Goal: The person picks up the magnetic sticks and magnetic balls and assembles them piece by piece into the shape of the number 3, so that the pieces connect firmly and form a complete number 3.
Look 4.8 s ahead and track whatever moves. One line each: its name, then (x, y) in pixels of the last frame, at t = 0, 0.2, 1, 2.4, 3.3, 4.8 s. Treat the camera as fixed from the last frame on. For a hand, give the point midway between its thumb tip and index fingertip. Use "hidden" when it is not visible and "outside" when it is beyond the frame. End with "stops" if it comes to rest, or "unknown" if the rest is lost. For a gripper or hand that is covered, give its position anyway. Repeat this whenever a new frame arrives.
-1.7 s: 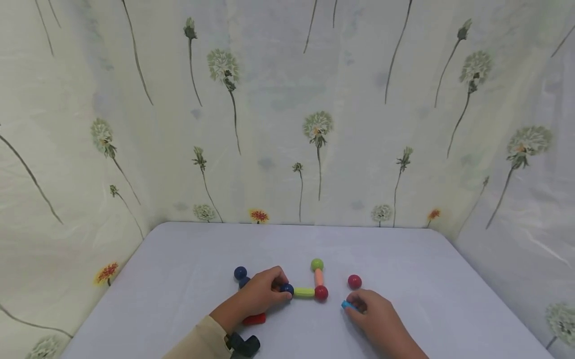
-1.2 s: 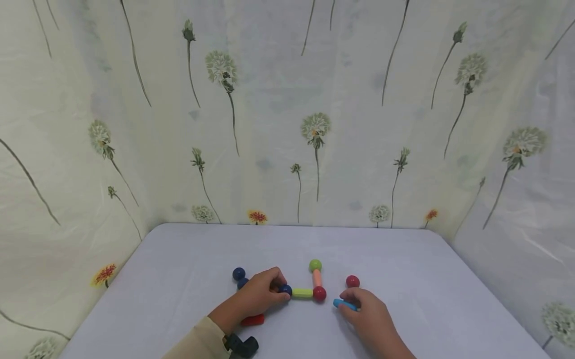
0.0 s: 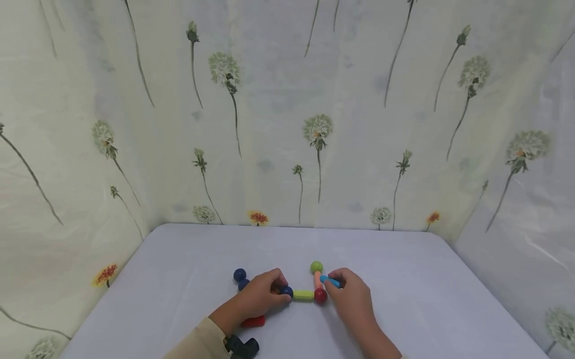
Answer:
light blue magnetic stick: (331, 281) (328, 276) (322, 260) (314, 247) (318, 249) (317, 252)
right hand: (336, 276) (335, 272) (334, 260) (327, 245) (328, 247) (331, 238)

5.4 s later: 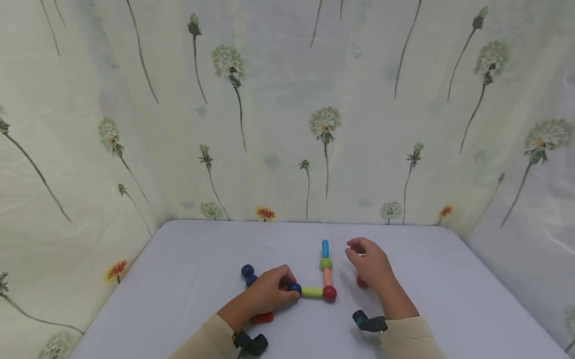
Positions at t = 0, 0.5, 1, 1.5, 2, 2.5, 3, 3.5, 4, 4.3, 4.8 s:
red magnetic ball: (361, 281) (361, 281) (361, 281) (363, 281) (362, 279) (362, 275) (349, 265) (340, 243) (329, 231) (324, 235) (323, 242)
right hand: (356, 244) (366, 260) (371, 275) (370, 277) (370, 276) (369, 273) (358, 262) (349, 242) (339, 228) (335, 231) (335, 238)

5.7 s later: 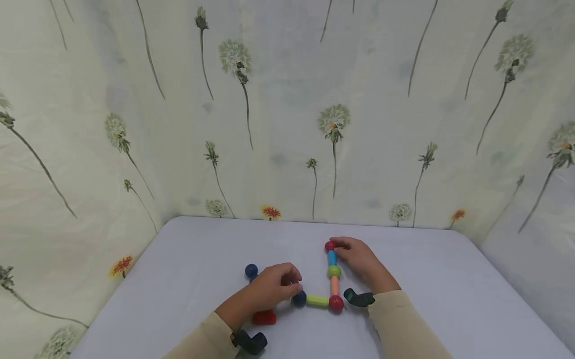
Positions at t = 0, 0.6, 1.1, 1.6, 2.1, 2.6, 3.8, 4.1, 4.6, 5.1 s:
red magnetic stick: hidden (262, 309) (262, 309) (262, 311) (262, 309) (265, 300) (302, 257) (306, 248) (310, 245) (314, 248)
left hand: (312, 281) (274, 287) (269, 301) (268, 307) (268, 305) (271, 297) (308, 257) (313, 248) (317, 244) (320, 245)

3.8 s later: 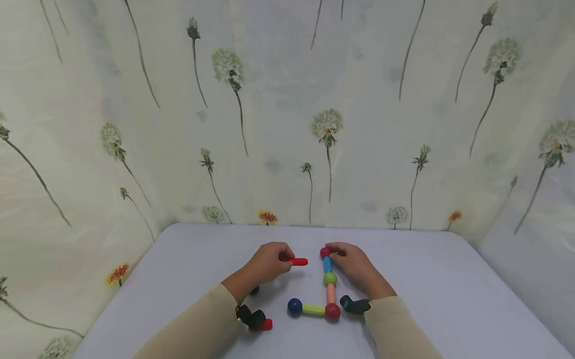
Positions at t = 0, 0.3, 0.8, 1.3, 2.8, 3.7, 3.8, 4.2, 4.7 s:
red magnetic stick: (298, 261) (302, 252) (306, 249) (311, 251) stops
left hand: (304, 260) (309, 252) (314, 247) (317, 248) (307, 244) (263, 256) (263, 261) (263, 269) (264, 271)

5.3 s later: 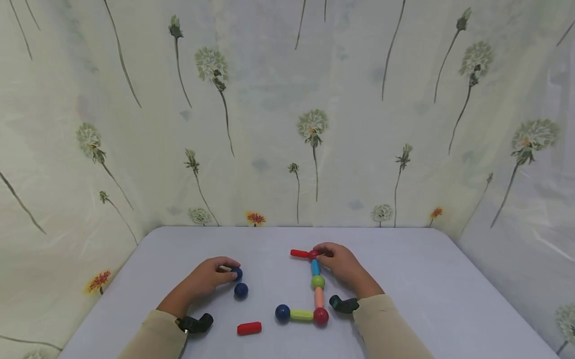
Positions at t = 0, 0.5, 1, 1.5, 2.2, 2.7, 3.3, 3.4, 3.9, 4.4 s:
dark blue magnetic ball: (236, 273) (245, 268) (254, 261) (264, 259) (281, 258) stops
left hand: (252, 268) (259, 262) (267, 256) (277, 254) (293, 253) stops
right hand: (325, 252) (325, 252) (325, 252) (325, 252) (324, 252) (324, 252) (327, 252) (328, 253) (330, 267) (328, 278)

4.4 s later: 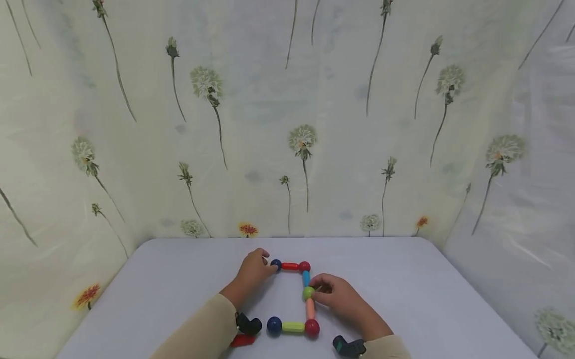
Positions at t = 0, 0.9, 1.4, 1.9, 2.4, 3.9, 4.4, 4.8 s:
red magnetic stick: (243, 340) (243, 340) (243, 340) (240, 347) (244, 344) (254, 325) (254, 321) (255, 326)
left hand: (286, 260) (278, 286) (266, 318) (258, 335) (255, 336) (265, 322) (264, 317) (269, 323)

